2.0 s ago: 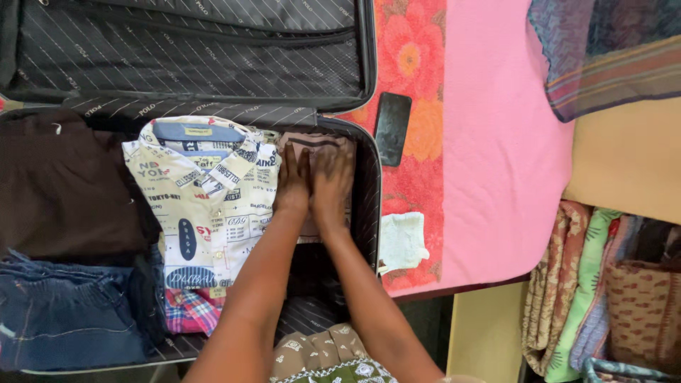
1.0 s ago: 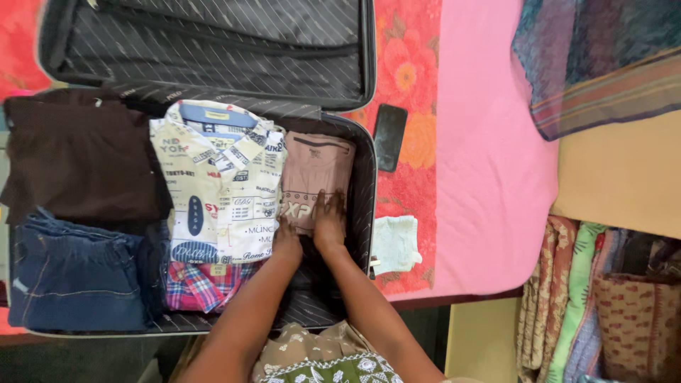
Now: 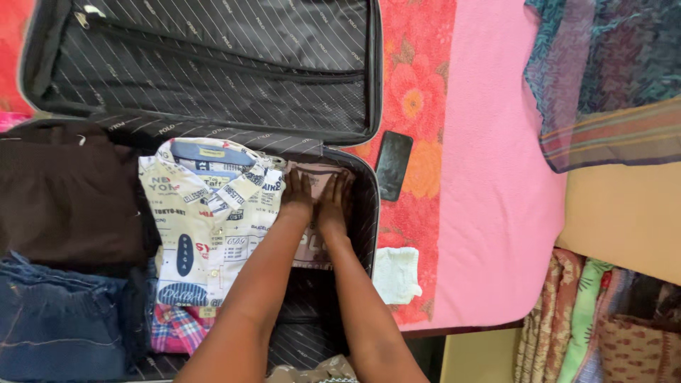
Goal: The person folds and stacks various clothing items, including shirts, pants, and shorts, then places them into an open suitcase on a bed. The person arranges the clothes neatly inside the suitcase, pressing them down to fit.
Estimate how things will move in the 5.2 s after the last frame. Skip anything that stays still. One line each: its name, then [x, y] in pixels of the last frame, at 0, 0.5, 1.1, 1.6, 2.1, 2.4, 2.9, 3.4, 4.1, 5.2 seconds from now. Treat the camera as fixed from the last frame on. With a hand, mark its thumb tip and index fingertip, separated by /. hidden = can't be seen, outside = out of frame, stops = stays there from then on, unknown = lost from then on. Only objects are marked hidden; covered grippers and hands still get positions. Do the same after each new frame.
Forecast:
white printed T-shirt: hidden hidden outside outside outside outside outside [245, 308] [316, 216] [319, 207]
left hand: [309, 200]/[302, 174] [312, 278]/[316, 253] [285, 285]/[288, 258] outside outside outside outside [228, 253]/[250, 227] [292, 191]/[293, 171] [309, 201]/[303, 171]
right hand: [318, 199]/[338, 171] [315, 263]/[329, 235] [299, 227]/[306, 199] outside outside outside outside [278, 304]/[296, 258] [326, 210]/[336, 190] [324, 203]/[332, 177]

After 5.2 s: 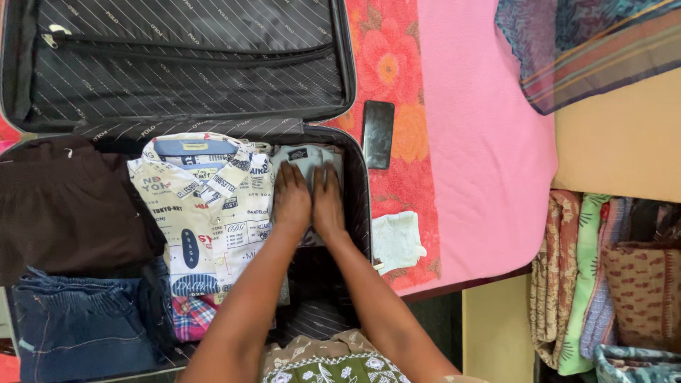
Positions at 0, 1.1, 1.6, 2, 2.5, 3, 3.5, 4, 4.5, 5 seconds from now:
white printed T-shirt: [309, 191] [311, 209] [311, 209] [311, 209] [311, 209] [311, 209] [311, 209] hidden hidden hidden
brown T-shirt with orange stripe: outside outside outside outside outside outside outside [238, 278] [296, 189] [287, 178]
left hand: [301, 189]/[291, 163] [312, 253]/[307, 238] [156, 243]/[167, 226] outside outside outside outside [220, 262]/[242, 233] [286, 193]/[273, 168] [285, 208]/[255, 183]
right hand: [315, 189]/[319, 164] [325, 220]/[327, 202] [172, 223]/[162, 202] outside outside outside outside [254, 273]/[273, 234] [309, 190]/[326, 172] [313, 161]/[327, 148]

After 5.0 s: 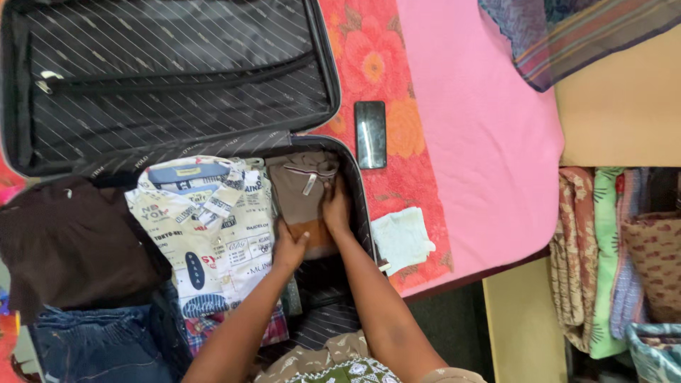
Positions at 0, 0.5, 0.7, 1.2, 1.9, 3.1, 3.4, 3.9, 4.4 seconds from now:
brown T-shirt with orange stripe: [305, 204] [303, 198] [311, 200] [316, 217] [303, 223] stops
white polo shirt with red collar: outside outside outside outside outside [20, 245] [14, 245] outside [21, 343]
left hand: [307, 232]/[277, 212] [315, 221]/[301, 191] [312, 197]/[299, 170] [310, 203]/[301, 180] [313, 248]/[308, 214] [23, 286]/[29, 296] [15, 280]/[25, 278] outside outside
right hand: [328, 185]/[339, 171] [319, 191]/[333, 169] [312, 197]/[328, 172] [312, 200]/[332, 172] [314, 220]/[316, 198] [32, 272]/[48, 267] [24, 280]/[47, 267] outside [32, 336]/[31, 299]

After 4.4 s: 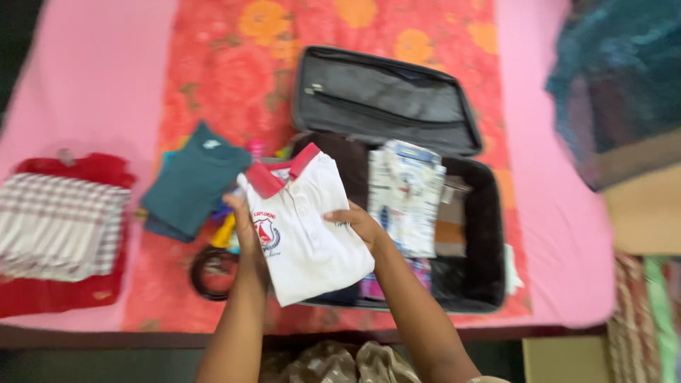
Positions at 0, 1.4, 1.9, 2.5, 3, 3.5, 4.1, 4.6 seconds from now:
white polo shirt with red collar: [305, 226] [467, 204] [469, 201] [464, 200] [461, 207] [464, 206] [470, 210] [470, 210]
left hand: [236, 198]/[272, 180] [425, 207]/[416, 186] [441, 251]/[437, 240] [438, 238]/[429, 226] [417, 209]/[418, 194] [438, 245]/[441, 230] [442, 266]/[433, 255] [326, 201]/[324, 197]
right hand: [327, 217]/[317, 199] [467, 213]/[477, 194] [441, 209]/[453, 190] [446, 212]/[451, 190] [442, 250]/[453, 219] [457, 209]/[464, 194] [461, 245]/[469, 223] [378, 197]/[374, 177]

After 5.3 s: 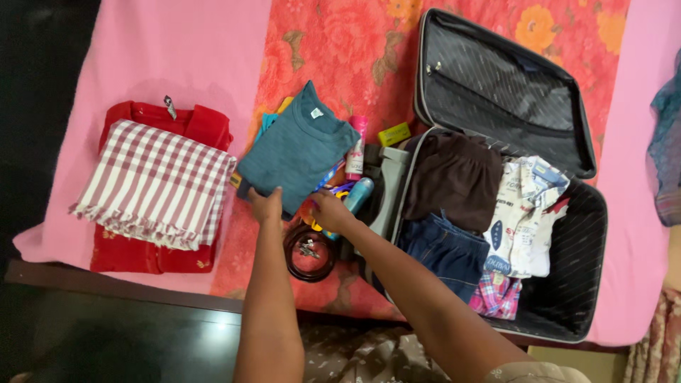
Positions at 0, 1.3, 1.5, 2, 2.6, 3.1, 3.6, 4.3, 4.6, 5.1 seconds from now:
dark teal T-shirt: [296, 151] [582, 270] [582, 262] [551, 245] [525, 235] [537, 233] [522, 237] [549, 233] stops
left hand: [279, 188]/[251, 187] [558, 251]/[546, 232] [560, 243]/[545, 216] [539, 235]/[553, 194] [512, 206]/[513, 188] [532, 215]/[537, 196] [518, 223]/[517, 195] [533, 266]/[534, 258] [470, 216]/[467, 204] [271, 198]/[253, 193]
right hand: [313, 211]/[310, 199] [586, 280]/[590, 250] [587, 268]/[601, 243] [543, 250]/[565, 228] [529, 218]/[545, 201] [533, 223]/[550, 207] [516, 227]/[541, 207] [531, 258]/[543, 236] [517, 235]/[528, 211] [324, 196]/[315, 177]

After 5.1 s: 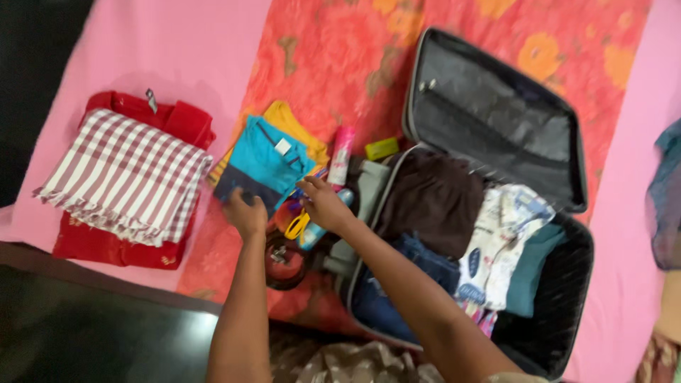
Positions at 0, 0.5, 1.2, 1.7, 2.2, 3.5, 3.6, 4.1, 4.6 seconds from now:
turquoise and navy T-shirt: [264, 163] [269, 156] [447, 281] [578, 353] [561, 302] [547, 282] [540, 281] [534, 276] [524, 280]
left hand: [257, 197]/[240, 190] [261, 182]/[250, 174] [385, 255]/[417, 230] [562, 328]/[551, 312] [530, 270]/[530, 251] [510, 268]/[510, 244] [507, 261]/[504, 238] [497, 263]/[490, 235] [476, 316]/[478, 294]
right hand: [303, 202]/[297, 182] [294, 185]/[286, 194] [474, 269]/[484, 213] [598, 328]/[584, 313] [570, 275]/[569, 273] [522, 271]/[549, 259] [514, 260]/[545, 249] [507, 255]/[539, 242] [493, 303]/[517, 290]

